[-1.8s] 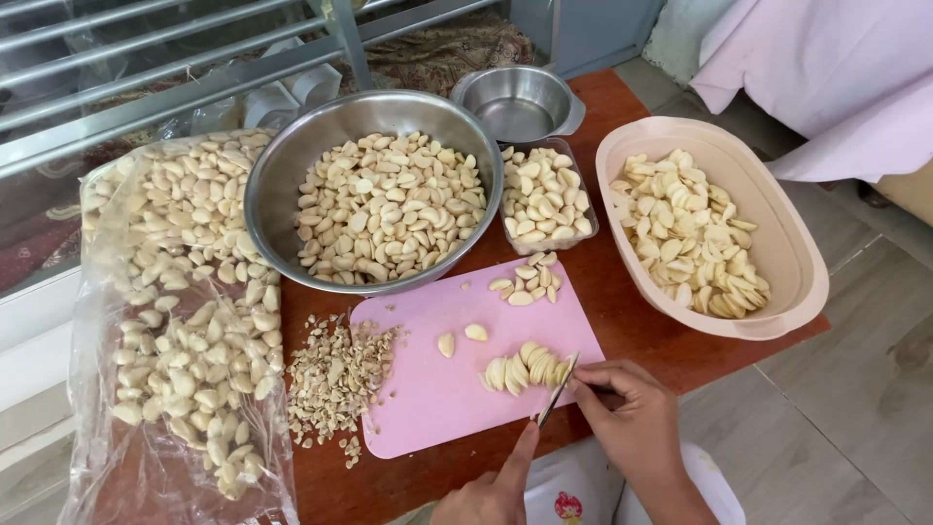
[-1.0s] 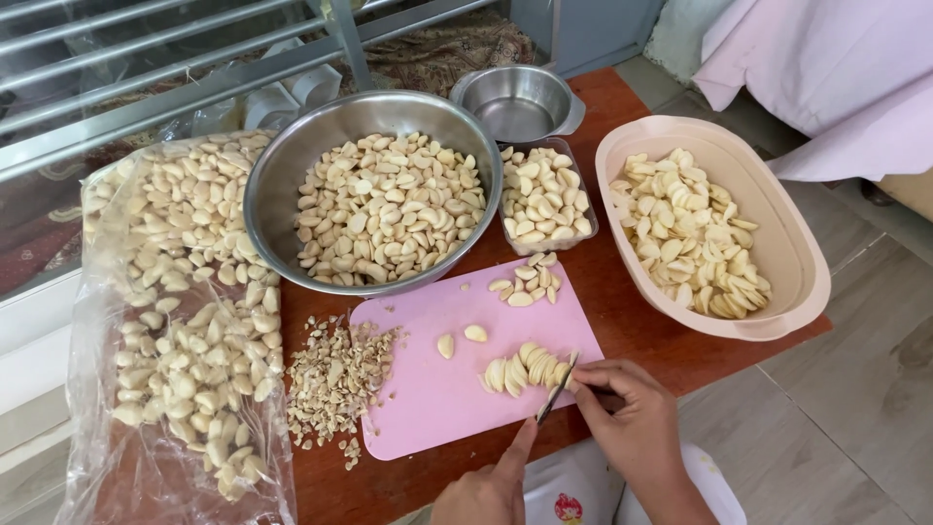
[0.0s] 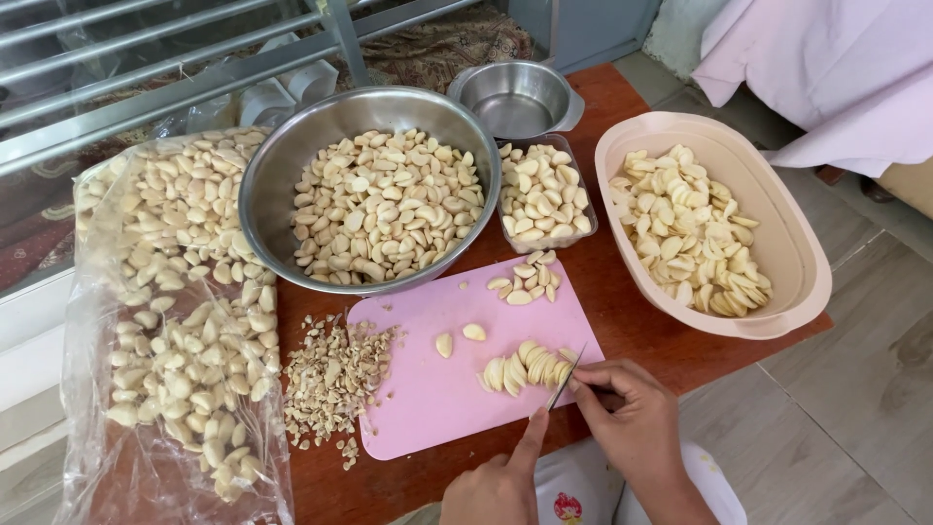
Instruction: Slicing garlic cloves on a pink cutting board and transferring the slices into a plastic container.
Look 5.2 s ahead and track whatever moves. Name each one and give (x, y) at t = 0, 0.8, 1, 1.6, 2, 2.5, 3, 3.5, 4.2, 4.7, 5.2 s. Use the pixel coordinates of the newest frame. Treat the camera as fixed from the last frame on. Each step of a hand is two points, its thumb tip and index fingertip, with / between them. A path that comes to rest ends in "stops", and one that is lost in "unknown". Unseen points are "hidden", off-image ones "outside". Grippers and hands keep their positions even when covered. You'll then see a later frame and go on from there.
small kitchen knife: (561, 386) (553, 398) (552, 395) (554, 402) (555, 398) (560, 387) (554, 393) (545, 395) (546, 404) (552, 385) (553, 399)
peeled garlic clove: (474, 332) (474, 332) (474, 332) (474, 332) (474, 332) (474, 332) (474, 332) (474, 332) (486, 339) (573, 376) (570, 381)
left hand: (515, 474)/(539, 408) (496, 478)/(525, 423) (507, 472)/(528, 414) (521, 489)/(528, 427) (520, 490)/(536, 421) (521, 477)/(542, 406) (513, 467)/(531, 410) (507, 468)/(527, 410) (512, 474)/(533, 409) (509, 472)/(530, 408) (514, 480)/(529, 421)
right hand: (576, 384)/(572, 375) (576, 386)/(572, 376) (575, 386)/(572, 376) (575, 385)/(573, 377) (575, 384)/(573, 376) (574, 385)/(573, 375) (577, 383)/(577, 370) (510, 359)/(506, 345) (479, 355)/(473, 336) (584, 389)/(571, 383) (575, 390)/(571, 376)

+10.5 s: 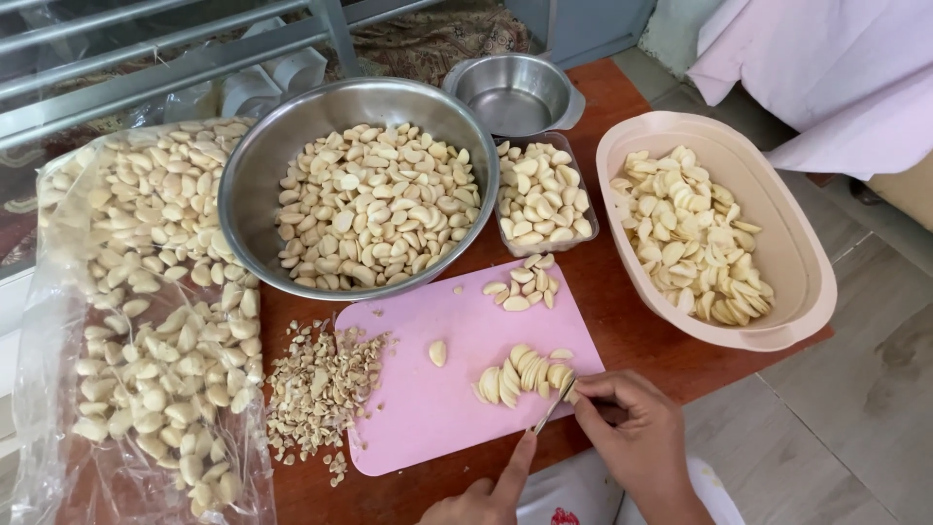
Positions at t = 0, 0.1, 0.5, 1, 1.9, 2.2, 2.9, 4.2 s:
small kitchen knife: (553, 405) (550, 407) (553, 411) (554, 409) (559, 401) (552, 406) (556, 396) (562, 381)
left hand: (556, 512)/(529, 432) (536, 509)/(524, 433) (563, 520)/(530, 436) (560, 524)/(531, 437) (514, 481)/(537, 422) (549, 519)/(529, 432) (504, 484)/(531, 420) (505, 481)/(513, 459)
right hand: (578, 398)/(575, 390) (579, 398)/(576, 391) (578, 399)/(574, 392) (579, 398)/(575, 392) (579, 397)/(575, 390) (577, 397)/(574, 389) (567, 403)/(571, 391) (437, 379)/(416, 356)

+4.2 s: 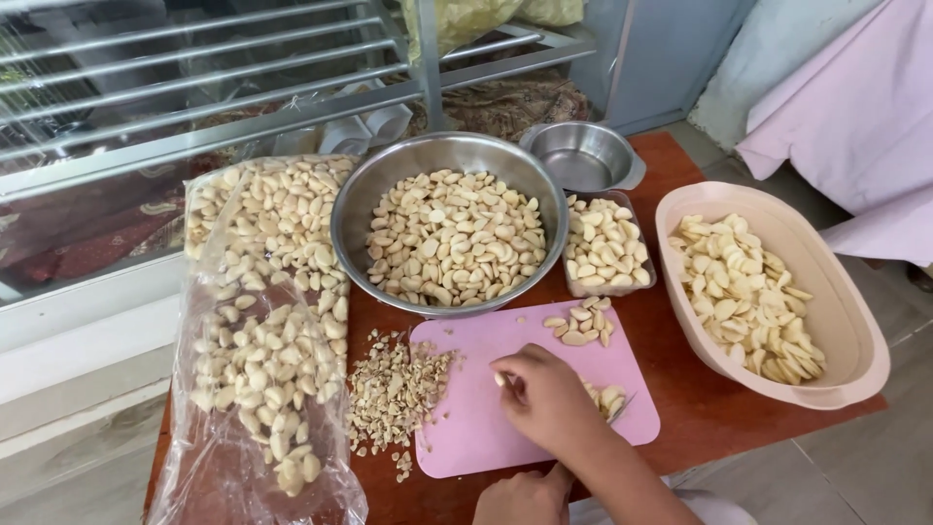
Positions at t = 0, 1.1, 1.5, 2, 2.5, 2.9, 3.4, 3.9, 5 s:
small kitchen knife: (614, 416) (607, 431) (605, 431) (608, 432) (612, 432) (612, 433) (610, 433) (613, 429) (609, 436)
peeled garlic clove: (500, 379) (625, 418) (622, 418) (628, 421) stops
left hand: (553, 505)/(561, 486) (561, 512)/(586, 451) (554, 502)/(582, 449) (563, 509)/(585, 451) (561, 508)/(588, 453) (572, 511)/(591, 450) outside/(590, 455) (598, 510)/(589, 448) outside/(590, 456)
right hand: (505, 393)/(487, 370) (631, 427)/(630, 408) stops

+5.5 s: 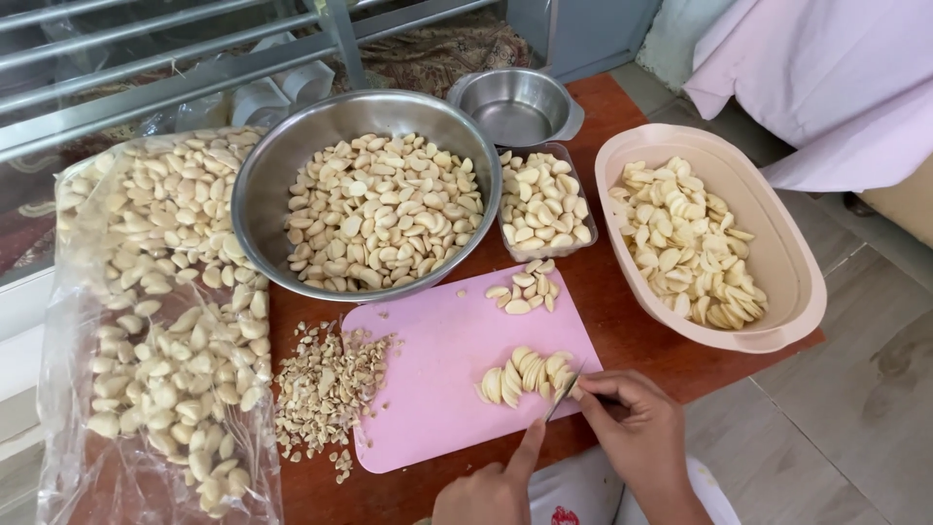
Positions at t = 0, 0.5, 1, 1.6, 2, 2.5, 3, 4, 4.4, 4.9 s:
small kitchen knife: (558, 398) (557, 404) (557, 404) (561, 398) (560, 395) (559, 398) (531, 414) (538, 408) stops
peeled garlic clove: (574, 388) (576, 389) (577, 387) (575, 384) (575, 387) (575, 394) (477, 213) hidden hidden hidden
peeled garlic clove: (518, 306) (518, 306) (518, 306) (518, 306) (518, 306) (518, 306) (518, 306) (574, 342) (565, 325) (523, 296)
left hand: (516, 488)/(537, 420) (534, 498)/(531, 429) (532, 494)/(533, 429) (519, 478)/(541, 418) (504, 486)/(532, 419) (507, 469)/(538, 415) (509, 457)/(502, 424) (513, 463)/(509, 417) stops
right hand: (578, 393)/(578, 385) (576, 393)/(578, 386) (580, 394)/(578, 385) (578, 392)/(577, 386) (579, 392)/(578, 388) (576, 403)/(572, 386) (504, 230)/(501, 208) (579, 352)/(572, 331) (572, 329)/(565, 308) (529, 314)/(527, 290)

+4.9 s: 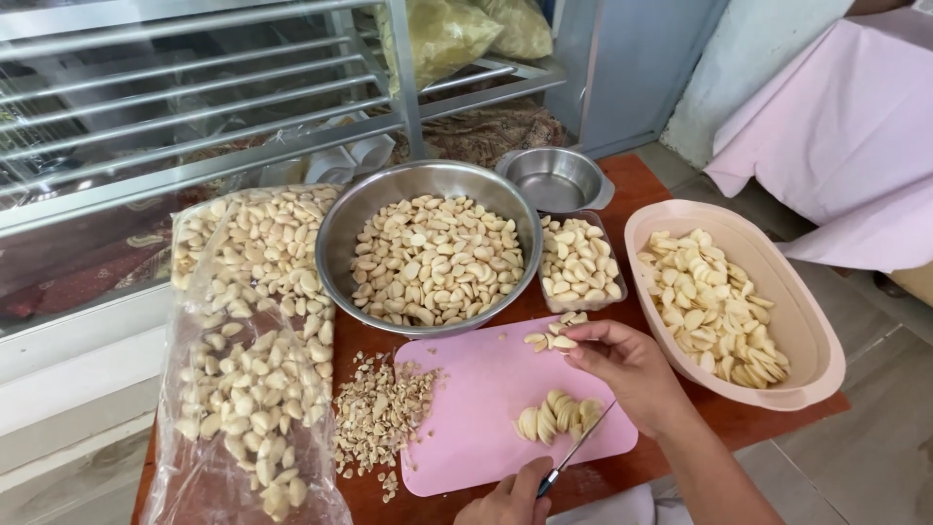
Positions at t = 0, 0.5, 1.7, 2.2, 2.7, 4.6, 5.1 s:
small kitchen knife: (571, 452) (572, 452) (570, 456) (567, 458) (565, 460) (567, 424) (647, 345)
peeled garlic clove: (563, 343) (610, 364) (606, 354) (598, 241) hidden hidden hidden
pile of garlic slices: (555, 417) (555, 417) (555, 417) (555, 417) (555, 417) (567, 400) (750, 292)
right hand: (569, 357)/(568, 336) (611, 370)/(602, 343) (615, 360)/(596, 349) (602, 250)/(602, 232) (626, 272)/(611, 253) (584, 352)/(575, 348) (828, 262)/(810, 247)

